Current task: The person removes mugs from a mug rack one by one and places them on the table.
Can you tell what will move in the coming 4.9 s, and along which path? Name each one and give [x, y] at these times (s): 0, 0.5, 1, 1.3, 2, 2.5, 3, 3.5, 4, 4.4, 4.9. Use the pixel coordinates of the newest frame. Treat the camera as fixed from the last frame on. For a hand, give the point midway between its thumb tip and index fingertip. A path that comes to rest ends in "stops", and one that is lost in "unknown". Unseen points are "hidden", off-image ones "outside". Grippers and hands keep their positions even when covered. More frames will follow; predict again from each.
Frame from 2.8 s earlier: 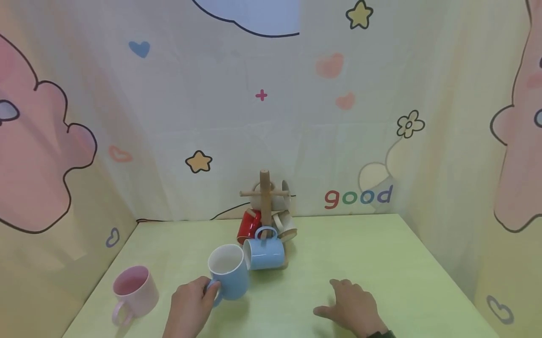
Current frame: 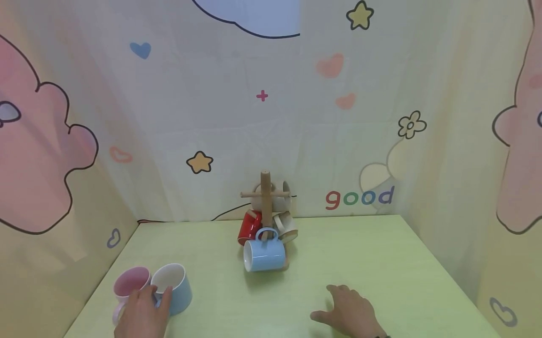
light blue mug: [265, 253] [265, 253] [265, 253] [265, 253] [265, 253] [265, 252] [266, 253] [266, 253] [264, 252] [262, 253] [261, 265]
left hand: [175, 281] [194, 276] [214, 275] [226, 271] [250, 248] [256, 245] [260, 242] [261, 242] [259, 242] [258, 243] [261, 254]
right hand: [321, 294] [319, 289] [315, 283] [314, 284] unknown

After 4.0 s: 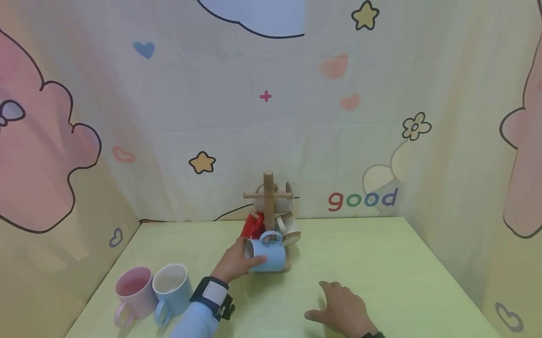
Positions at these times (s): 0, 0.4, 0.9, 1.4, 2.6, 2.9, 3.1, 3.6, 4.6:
light blue mug: [267, 254] [265, 255] [265, 268] [274, 278] [289, 298] [288, 300] [287, 301] [288, 301] [295, 276]
left hand: [261, 243] [260, 244] [263, 255] [274, 266] [291, 285] [291, 287] [291, 287] [292, 283] [276, 251]
right hand: [315, 292] [315, 292] [315, 288] [312, 275] [290, 283] [289, 286] [289, 288] [289, 285] [299, 271]

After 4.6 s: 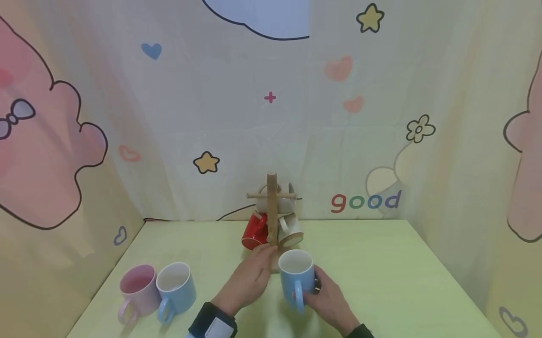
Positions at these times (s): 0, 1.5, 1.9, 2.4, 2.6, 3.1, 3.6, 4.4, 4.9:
light blue mug: [297, 276] [293, 266] [293, 268] [291, 266] [288, 267] [273, 269] [254, 268] [227, 269] [218, 275]
left hand: [279, 251] [293, 275] [293, 275] [288, 268] [285, 269] [271, 273] [252, 275] [227, 276] [219, 281]
right hand: [301, 271] [300, 264] [300, 265] [299, 265] [297, 267] [302, 271] [319, 284] [323, 294] [322, 292]

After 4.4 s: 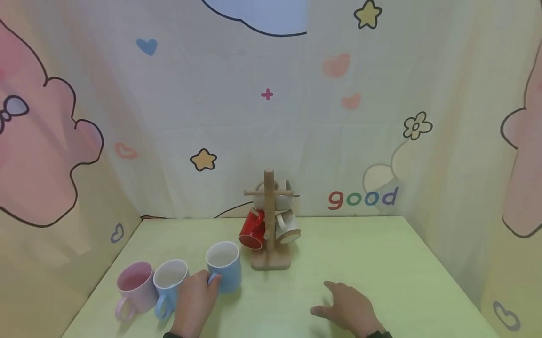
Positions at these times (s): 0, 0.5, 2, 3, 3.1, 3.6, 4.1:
light blue mug: [224, 267] [214, 272] [206, 280] [195, 264] stops
left hand: [224, 273] [216, 278] [208, 289] [225, 260] [230, 258] [244, 249] [248, 247]
right hand: [319, 290] [319, 288] [316, 289] [314, 280] [313, 279] [302, 259] [279, 242]

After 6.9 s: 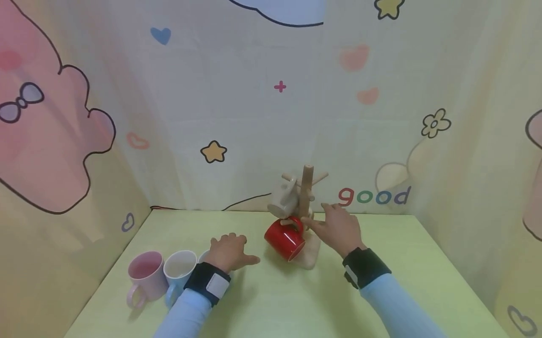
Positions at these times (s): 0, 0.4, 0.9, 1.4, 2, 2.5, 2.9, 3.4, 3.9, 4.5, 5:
right hand: [314, 211] [308, 201] [310, 199] [315, 194] [321, 188] [324, 188] [325, 187] [329, 190] [321, 200] [291, 187] [294, 202]

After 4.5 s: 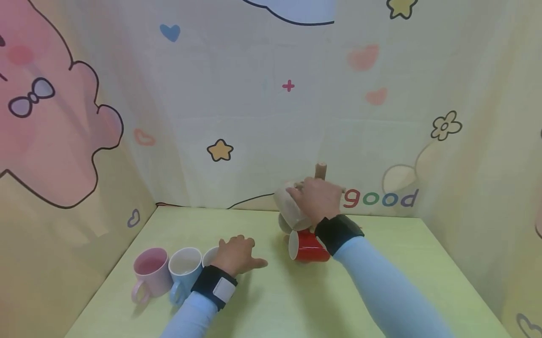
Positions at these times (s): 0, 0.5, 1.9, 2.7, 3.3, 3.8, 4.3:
left hand: [264, 250] [264, 250] [265, 251] [266, 251] [268, 249] [270, 245] [274, 243]
right hand: [297, 187] [300, 202] [313, 198] [317, 195] [323, 198] [335, 220] [333, 237]

